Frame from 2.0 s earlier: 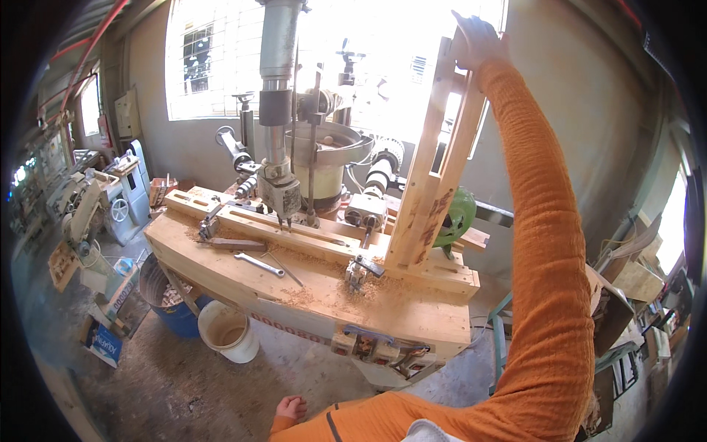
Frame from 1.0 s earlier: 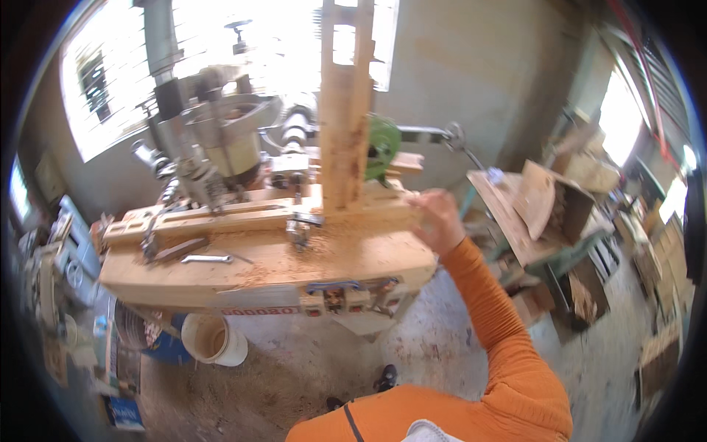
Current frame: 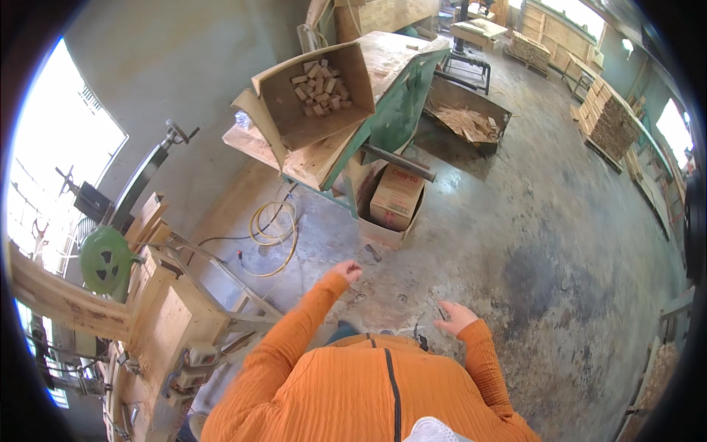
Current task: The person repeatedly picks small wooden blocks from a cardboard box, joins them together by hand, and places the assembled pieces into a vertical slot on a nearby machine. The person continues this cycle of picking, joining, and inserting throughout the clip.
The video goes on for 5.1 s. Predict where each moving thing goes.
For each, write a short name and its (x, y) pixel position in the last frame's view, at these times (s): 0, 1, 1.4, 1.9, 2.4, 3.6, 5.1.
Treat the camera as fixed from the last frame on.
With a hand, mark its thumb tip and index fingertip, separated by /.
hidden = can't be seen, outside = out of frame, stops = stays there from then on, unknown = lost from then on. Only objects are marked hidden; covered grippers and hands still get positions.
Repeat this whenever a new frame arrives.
bunch of small wooden blocks: hidden hidden hidden hidden hidden (335, 187) (318, 206)
left hand: (358, 269)/(357, 265) (319, 80)/(318, 68) (327, 78)/(327, 69) (327, 81)/(322, 73) (313, 88)/(313, 79) (340, 183)/(332, 182) (327, 210)/(313, 197)
right hand: (433, 324)/(438, 301) (421, 229)/(428, 219) (421, 201)/(424, 193) (442, 189)/(441, 182) (441, 171)/(435, 165) (350, 125)/(345, 120) (333, 209)/(312, 193)

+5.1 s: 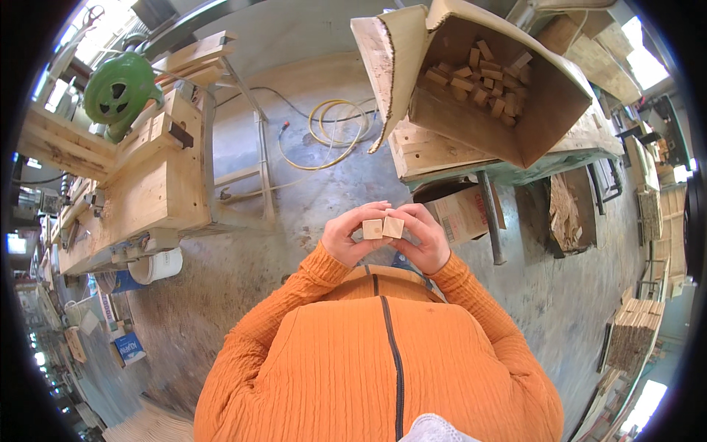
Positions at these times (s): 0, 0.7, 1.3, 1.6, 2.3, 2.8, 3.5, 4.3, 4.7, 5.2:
bunch of small wooden blocks: (382, 228) (374, 208) (367, 224) (369, 220) (410, 198) (408, 199) (397, 208) (394, 194) (400, 197) (401, 203)
left hand: (387, 241)/(386, 214) (381, 221)/(373, 201) (369, 225)/(366, 208) (377, 226)/(372, 207) (419, 202)/(413, 178) (416, 201)/(411, 180) (404, 209)/(399, 191) (398, 202)/(389, 181) (408, 204)/(399, 186) (420, 218)/(399, 195)
right hand: (394, 241)/(389, 212) (422, 195)/(418, 165) (453, 86)/(456, 71) (452, 88)/(453, 72) (438, 197)/(432, 177) (431, 195)/(427, 175) (421, 206)/(415, 187) (422, 205)/(421, 187) (423, 205)/(422, 185) (412, 212)/(415, 191)

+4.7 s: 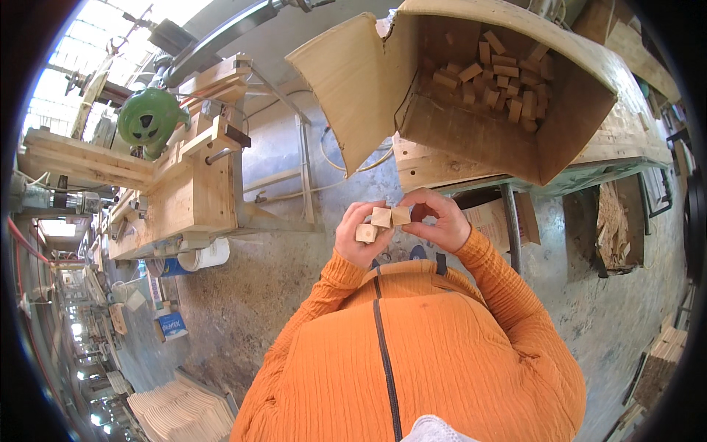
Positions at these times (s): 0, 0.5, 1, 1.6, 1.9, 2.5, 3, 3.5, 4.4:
bunch of small wooden blocks: (381, 220) (382, 226) (379, 244) (377, 247) (377, 243) (380, 246) (381, 245) (389, 239) (380, 234)
left hand: (390, 227)/(382, 209) (398, 243)/(384, 217) (391, 261)/(382, 223) (389, 253)/(384, 226) (384, 247)/(378, 223) (389, 251)/(379, 231) (388, 251)/(379, 230) (396, 245)/(388, 226) (394, 247)/(383, 223)
right hand: (406, 229)/(405, 208) (395, 236)/(399, 213) (396, 252)/(394, 229) (395, 250)/(389, 229) (395, 246)/(392, 225) (394, 252)/(384, 233) (395, 251)/(384, 233) (404, 246)/(396, 228) (399, 244)/(392, 222)

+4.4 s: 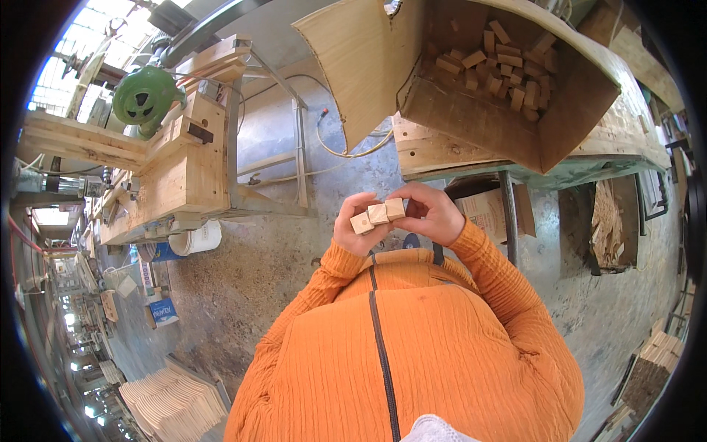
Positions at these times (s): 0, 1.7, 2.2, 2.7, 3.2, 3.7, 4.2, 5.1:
bunch of small wooden blocks: (378, 214) (390, 217) (388, 218) (394, 221) (390, 212) (389, 211) (389, 213) (362, 211)
left hand: (392, 228)/(381, 203) (390, 226)/(383, 209) (383, 229)/(379, 209) (384, 231)/(380, 208) (385, 224)/(384, 201) (389, 222)/(385, 201) (389, 220)/(385, 212) (368, 211)/(364, 207)
right hand: (397, 224)/(391, 202) (404, 226)/(397, 207) (404, 230)/(394, 210) (401, 232)/(392, 211) (396, 226)/(397, 202) (402, 222)/(400, 199) (396, 210)/(398, 192) (378, 220)/(379, 201)

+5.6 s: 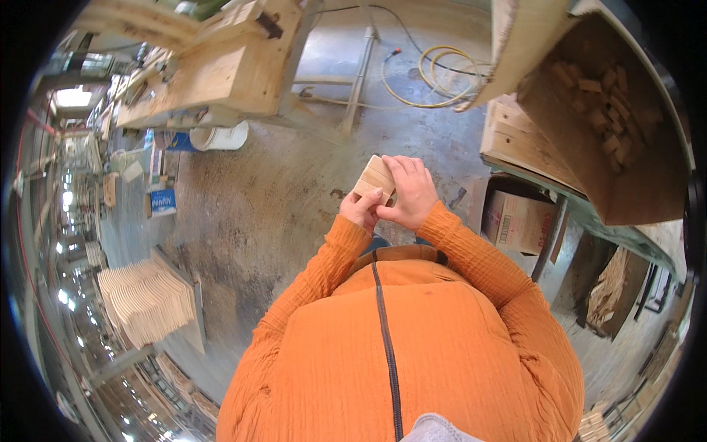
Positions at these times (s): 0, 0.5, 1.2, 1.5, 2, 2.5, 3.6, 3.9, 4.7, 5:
bunch of small wooden blocks: (376, 180) (277, 239) (244, 250) (226, 238) (208, 203) (81, 86) hidden hidden hidden hidden
left hand: (378, 188)/(378, 179) (290, 241)/(280, 229) (239, 249)/(248, 243) (208, 224)/(233, 213) (189, 190)/(214, 173) (189, 151)/(207, 147) (217, 152)/(228, 149) (231, 162)/(241, 161) (321, 242)/(333, 235) (362, 270)/(375, 265)
right hand: (384, 204)/(387, 156) (290, 259)/(263, 223) (256, 259)/(223, 240) (235, 241)/(205, 228) (216, 208)/(192, 195) (93, 83)/(65, 84) unknown

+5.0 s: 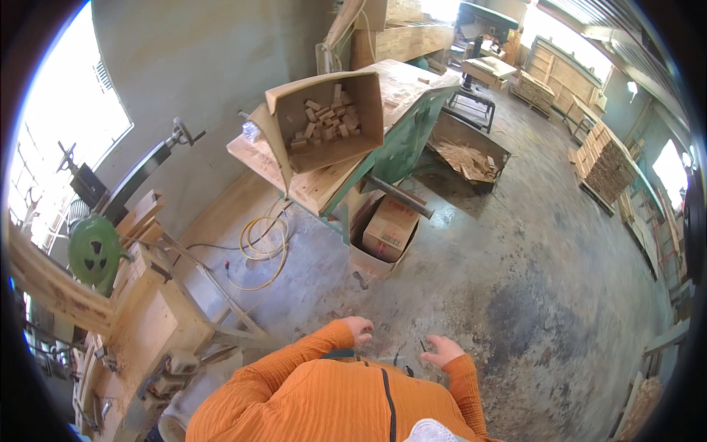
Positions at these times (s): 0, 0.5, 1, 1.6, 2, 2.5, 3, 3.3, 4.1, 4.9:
bunch of small wooden blocks: hidden hidden hidden hidden hidden (293, 151) (316, 187) (319, 268) (356, 365) (361, 367)
left hand: (370, 337)/(371, 329) (371, 279)/(373, 272) (313, 271)/(308, 270) (332, 272)/(323, 276) (343, 267)/(335, 270) (348, 271)/(340, 274) (329, 200)/(312, 197) (316, 271)/(306, 269) (366, 364)/(350, 374) (368, 367)/(356, 374)
right hand: (420, 356)/(428, 337) (398, 267)/(402, 250) (324, 160)/(319, 148) (303, 142)/(297, 135) (300, 151)/(287, 145) (294, 155)/(289, 150) (326, 192)/(311, 175) (336, 256)/(314, 251) (363, 357)/(347, 364) (369, 359)/(352, 366)

